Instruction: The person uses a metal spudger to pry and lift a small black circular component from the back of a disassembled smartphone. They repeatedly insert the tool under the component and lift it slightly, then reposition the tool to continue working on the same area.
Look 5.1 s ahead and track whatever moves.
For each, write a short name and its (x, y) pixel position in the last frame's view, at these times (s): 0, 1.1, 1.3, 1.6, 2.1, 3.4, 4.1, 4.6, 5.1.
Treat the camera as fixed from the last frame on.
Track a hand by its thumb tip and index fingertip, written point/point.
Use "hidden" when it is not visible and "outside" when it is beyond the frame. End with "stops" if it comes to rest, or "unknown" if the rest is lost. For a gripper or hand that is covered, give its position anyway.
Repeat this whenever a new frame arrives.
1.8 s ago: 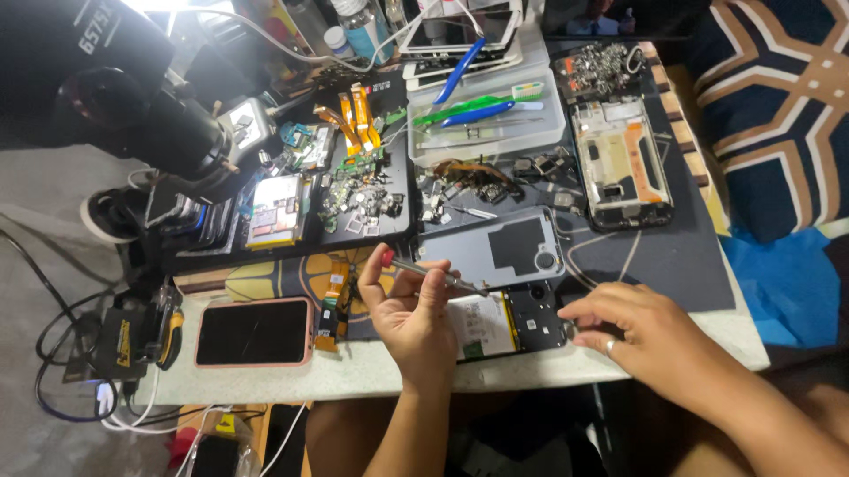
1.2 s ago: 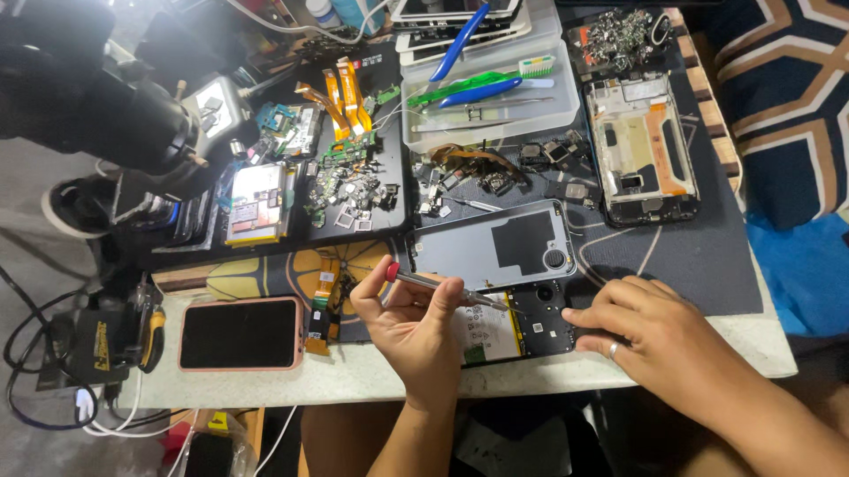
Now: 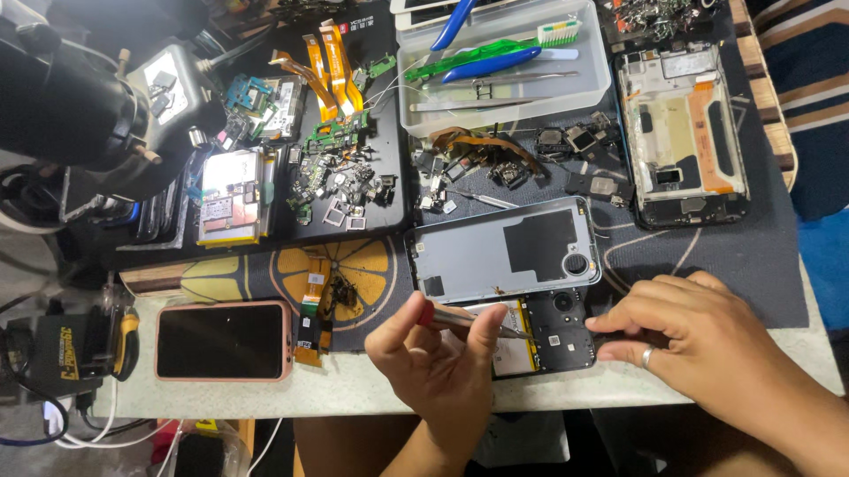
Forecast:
metal precision screwdriver with red cap: (471, 322) (469, 318) (476, 315) (479, 317) (496, 328) (475, 343) (473, 343) (474, 346) (473, 334)
left hand: (494, 318)/(421, 302) (495, 313)/(421, 303) (483, 307)/(420, 300) (476, 312)/(418, 299) (496, 325)/(435, 311) (475, 349)/(404, 338) (472, 350)/(399, 339) (474, 353)/(410, 346) (476, 336)/(403, 329)
right hand: (607, 360)/(607, 330) (593, 348)/(588, 279) (593, 351)/(583, 283) (589, 343)/(578, 290) (563, 362)/(563, 331) (578, 324)/(577, 312) stops

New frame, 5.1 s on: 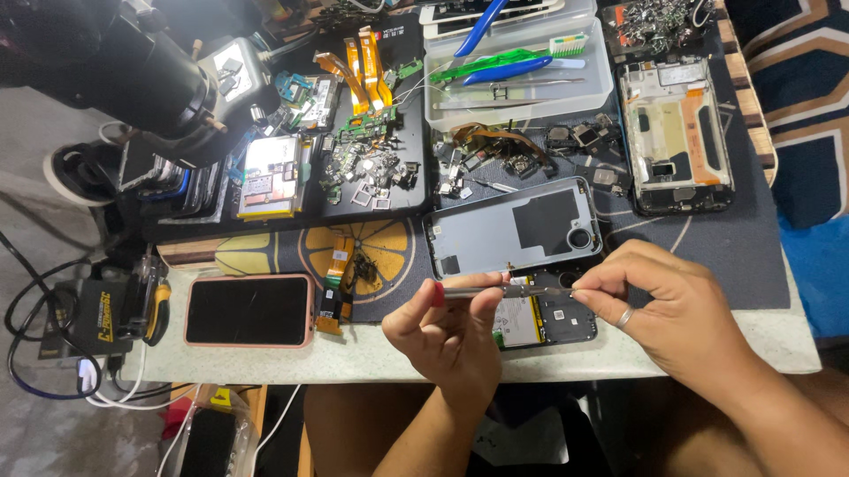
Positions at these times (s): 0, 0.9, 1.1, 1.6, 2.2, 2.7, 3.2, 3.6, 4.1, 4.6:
metal precision screwdriver with red cap: (491, 291) (508, 296) (512, 301) (567, 319) (582, 318) (597, 321) (610, 311) (620, 306) hidden hidden
left hand: (492, 296)/(429, 284) (526, 305)/(462, 296) (529, 306)/(466, 298) (571, 319)/(535, 315) (583, 322)/(568, 310) (597, 323)/(601, 312) (628, 324)/(631, 300) (635, 325)/(650, 299) (628, 326)/(656, 312) (643, 329)/(664, 312)
right hand: (582, 298)/(583, 289) (593, 304)/(582, 277) (614, 307)/(608, 283) (614, 359)/(603, 318) (620, 358)/(599, 316) (625, 359)/(598, 316) (620, 337)/(607, 307) (619, 337)/(604, 306) (613, 342)/(611, 313) (622, 334)/(619, 308)

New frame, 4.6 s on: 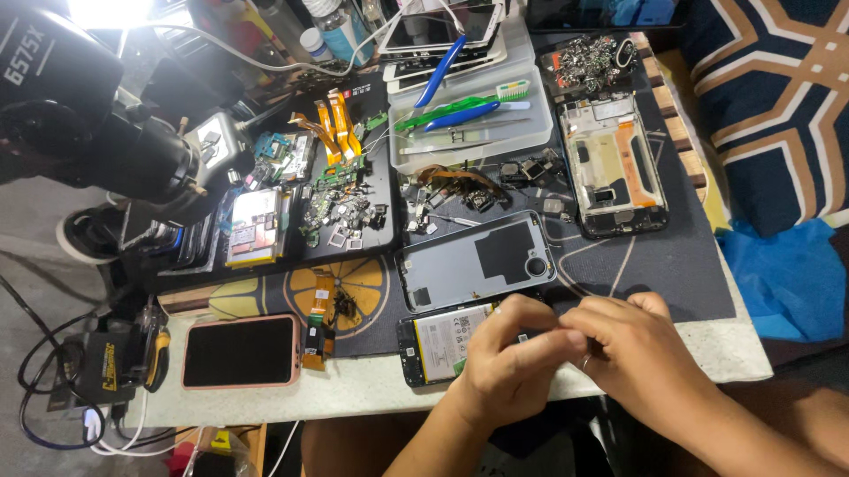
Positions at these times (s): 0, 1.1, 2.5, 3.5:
left hand: (572, 348)/(575, 332) (567, 345)/(577, 333) (554, 350)/(570, 344) (504, 351)/(443, 347)
right hand: (575, 353)/(567, 328) (566, 356)/(574, 340) (566, 353)/(557, 331) (550, 354)/(531, 324)

